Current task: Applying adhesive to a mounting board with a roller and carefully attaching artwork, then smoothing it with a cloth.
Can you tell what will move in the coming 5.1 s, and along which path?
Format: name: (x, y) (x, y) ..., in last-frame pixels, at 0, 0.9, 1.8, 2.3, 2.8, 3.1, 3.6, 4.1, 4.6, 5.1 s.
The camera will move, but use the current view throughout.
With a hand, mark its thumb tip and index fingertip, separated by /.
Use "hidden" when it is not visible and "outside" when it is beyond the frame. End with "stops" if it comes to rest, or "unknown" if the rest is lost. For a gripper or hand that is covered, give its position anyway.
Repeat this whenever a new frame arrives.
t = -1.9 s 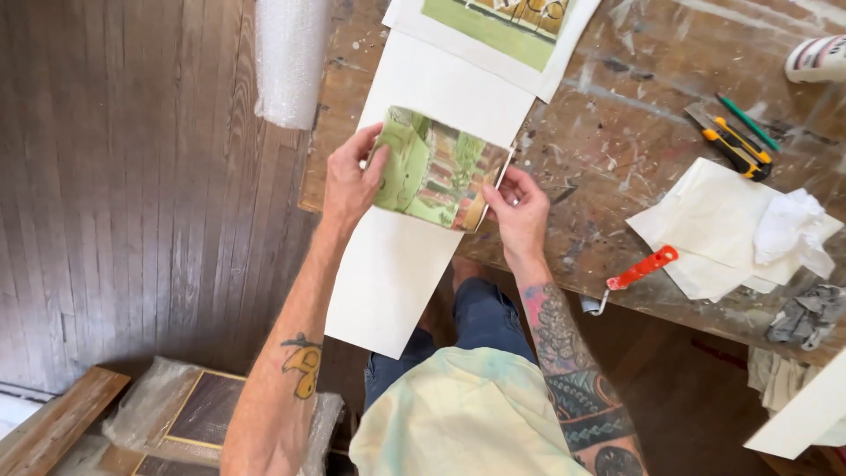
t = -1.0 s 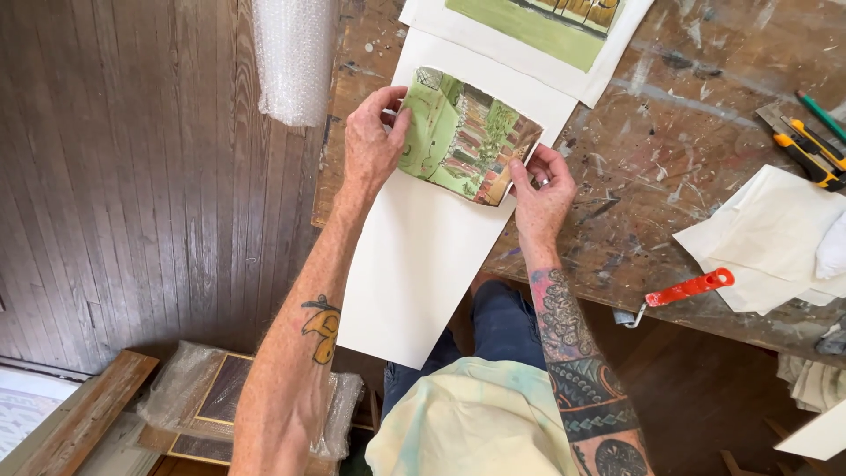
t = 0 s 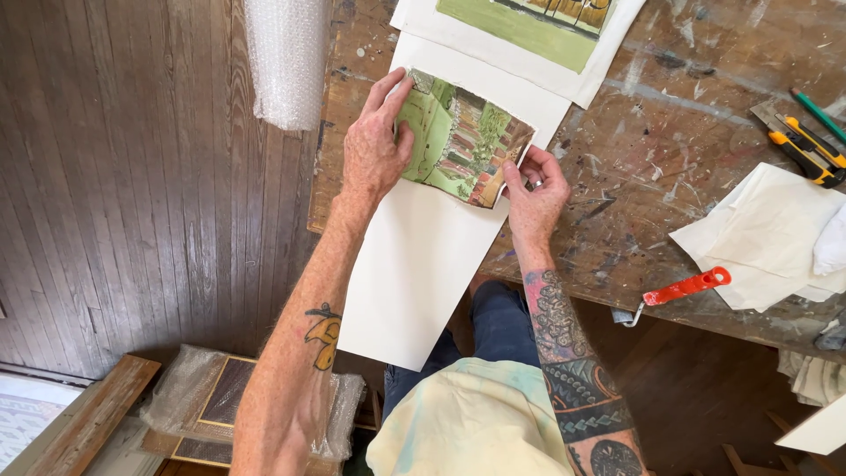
left hand: (400, 130)/(410, 78) (390, 146)/(392, 122) (397, 112)/(412, 71) (330, 303)/(330, 321) unknown
right hand: (507, 163)/(521, 149) (497, 176)/(515, 162) (500, 176)/(514, 163) (501, 181)/(517, 166) (499, 186)/(517, 170) (494, 194)/(513, 176) (494, 196)/(511, 179) (494, 194)/(508, 182) (506, 174)/(511, 175) (507, 173)/(511, 177)

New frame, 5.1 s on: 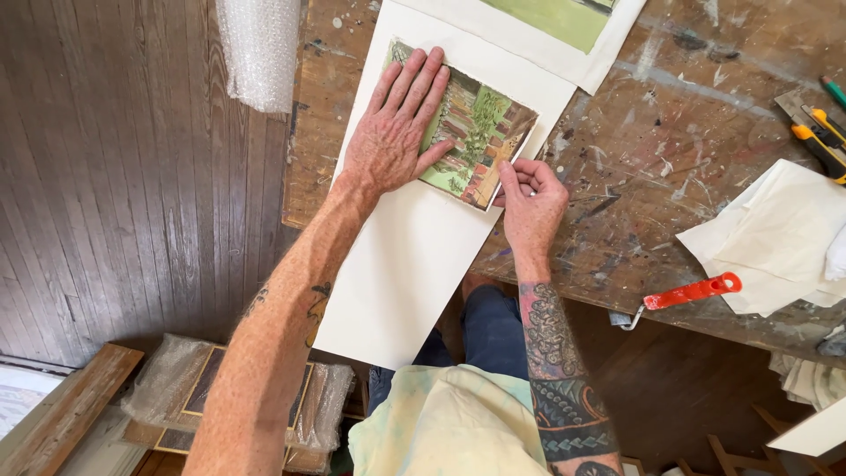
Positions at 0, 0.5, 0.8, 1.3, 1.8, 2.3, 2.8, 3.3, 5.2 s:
small green garden painting: (456, 124) (455, 118) (448, 120) (447, 119) (434, 111) stops
left hand: (459, 143)/(448, 66) (463, 144)/(449, 69) (457, 145)/(470, 88) (470, 158)/(471, 90) (468, 153)/(484, 108) (491, 218)/(494, 161) (499, 265)/(504, 209) (462, 238)/(455, 220) (407, 457)/(400, 430)
right hand: (502, 163)/(506, 168) (524, 126)/(531, 129) (525, 114)/(533, 120) (524, 110)/(532, 122) (535, 112)/(550, 111) (536, 122)/(529, 104) (524, 193)/(498, 168) (505, 216)/(483, 195) (600, 444)/(606, 423)

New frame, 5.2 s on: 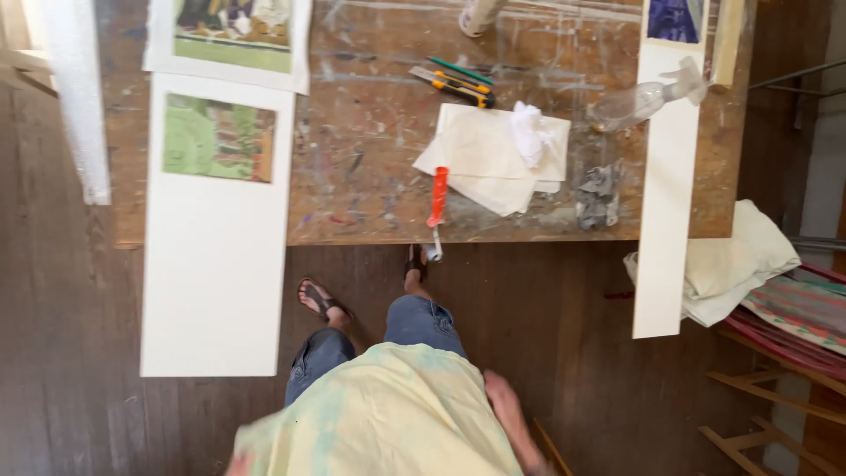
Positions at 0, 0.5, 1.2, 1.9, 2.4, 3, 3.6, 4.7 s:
white cloth: (530, 134) (521, 119) (343, 171) (201, 132) (182, 140) (177, 140) (191, 127) (183, 145)
left hand: (265, 423)/(261, 408) (429, 236)/(423, 219) (325, 181)/(335, 173) (239, 168)/(211, 156) (247, 171)/(217, 152) (238, 166)/(216, 155) (201, 147)/(189, 144) (244, 166)/(227, 157)
right hand: (491, 391)/(492, 372) (513, 134)/(528, 99) (339, 178)/(327, 158) (208, 132)/(188, 131) (186, 143)/(176, 143) (180, 139)/(171, 141) (196, 149)/(178, 134) (200, 151)/(176, 160)

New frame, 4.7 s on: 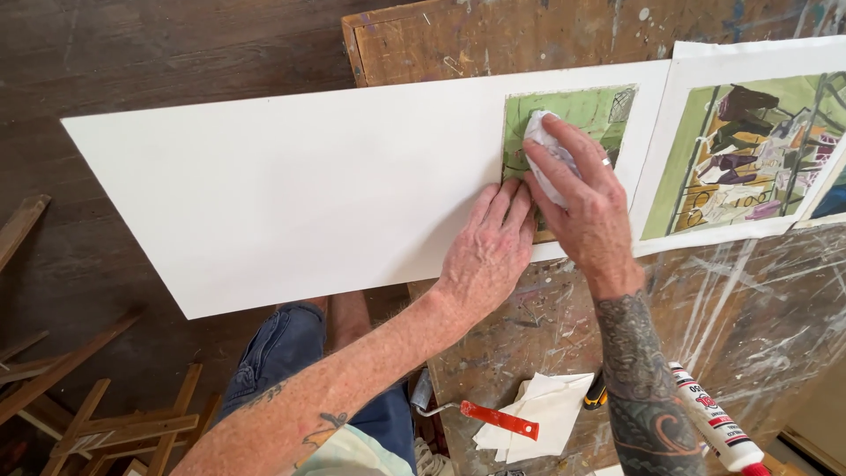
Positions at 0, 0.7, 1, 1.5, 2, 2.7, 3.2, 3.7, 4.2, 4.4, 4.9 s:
white cloth: (547, 152) (522, 135) (515, 125) (540, 128) (541, 125) (532, 128) (538, 122) (567, 122) (583, 121) (574, 122) (564, 117)
left hand: (519, 240)/(527, 208) (510, 235)/(528, 196) (511, 233)/(528, 196) (524, 231)/(530, 195) (528, 226)/(533, 194) (520, 231)/(536, 194) (514, 235)/(530, 196) (509, 233)/(525, 192) (509, 225)/(525, 195) (509, 227)/(524, 198) (501, 233)/(521, 199)
right hand: (536, 171)/(522, 143) (529, 142)/(505, 133) (533, 133)/(504, 121) (532, 136)/(523, 106) (539, 137)/(523, 111) (539, 142)/(522, 127) (550, 137)/(536, 111) (566, 135)/(558, 104) (586, 137)/(573, 108) (584, 138)/(568, 117) (572, 135)/(560, 112)

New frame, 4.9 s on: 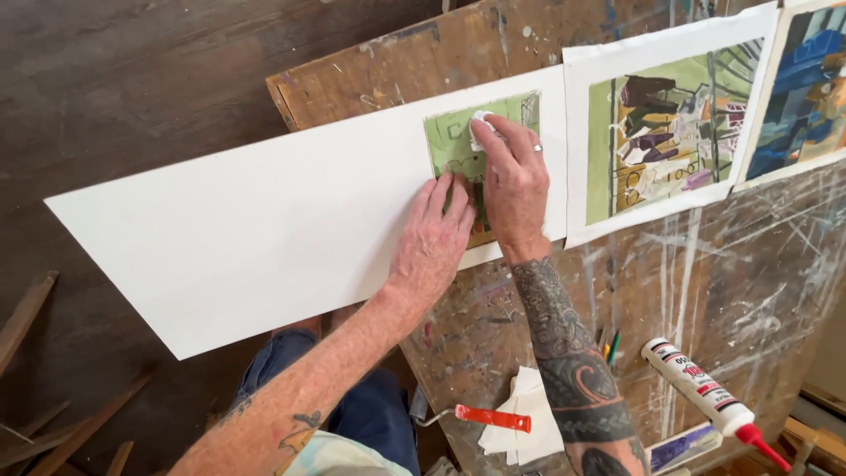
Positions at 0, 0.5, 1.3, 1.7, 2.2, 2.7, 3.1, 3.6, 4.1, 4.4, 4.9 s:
white cloth: (481, 130) (492, 123) (525, 123) (530, 129) (533, 121) (554, 121) (588, 195) (574, 237) (569, 262) (547, 271) (484, 166)
left hand: (452, 239)/(463, 206) (455, 234)/(464, 205) (445, 235)/(466, 192) (449, 236)/(466, 189) (451, 242)/(465, 200) (452, 237)/(464, 196) (463, 217)/(466, 186) (562, 239)/(559, 193) (541, 263)/(536, 243) (534, 270)/(528, 253) (431, 162)/(458, 135)
right hand: (492, 143)/(475, 126) (505, 140)/(490, 120) (525, 131)/(519, 108) (528, 127)/(520, 104) (532, 123)/(528, 97) (540, 123)/(548, 99) (601, 188)/(601, 155) (585, 225)/(580, 188) (578, 245)/(591, 239) (565, 276)/(562, 235) (487, 169)/(485, 150)

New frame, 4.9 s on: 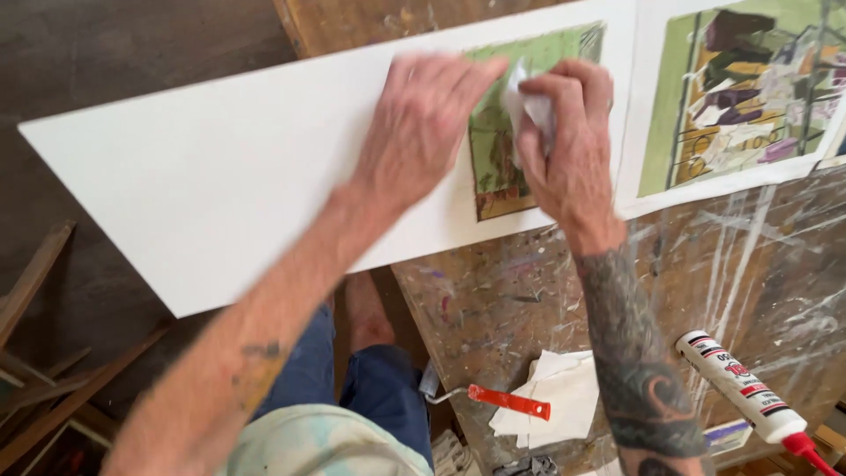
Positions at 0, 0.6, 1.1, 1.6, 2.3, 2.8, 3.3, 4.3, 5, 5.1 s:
white cloth: (529, 106) (484, 115) (514, 110) (541, 239) (610, 443) outside (538, 433) outside outside outside
folded off-white paper sheets: (547, 397) (547, 397) (547, 397) (547, 397) (547, 397) (547, 397) (569, 409) outside (596, 438) (589, 426)
left hand: (465, 98)/(502, 62) (466, 80)/(491, 64) (464, 90)/(508, 49) (476, 153)/(483, 124) (503, 347)/(482, 371) (592, 446)/(594, 428) (565, 369)/(557, 357) outside (595, 390)/(598, 378) (589, 383)/(589, 372)
right hand: (532, 110)/(532, 85) (481, 121)/(478, 100) (501, 135)/(505, 121) (557, 239)/(552, 219) (630, 425)/(628, 409) outside/(581, 473) (531, 419)/(565, 409) outside (578, 475)/(581, 475) (575, 466)/(577, 464)

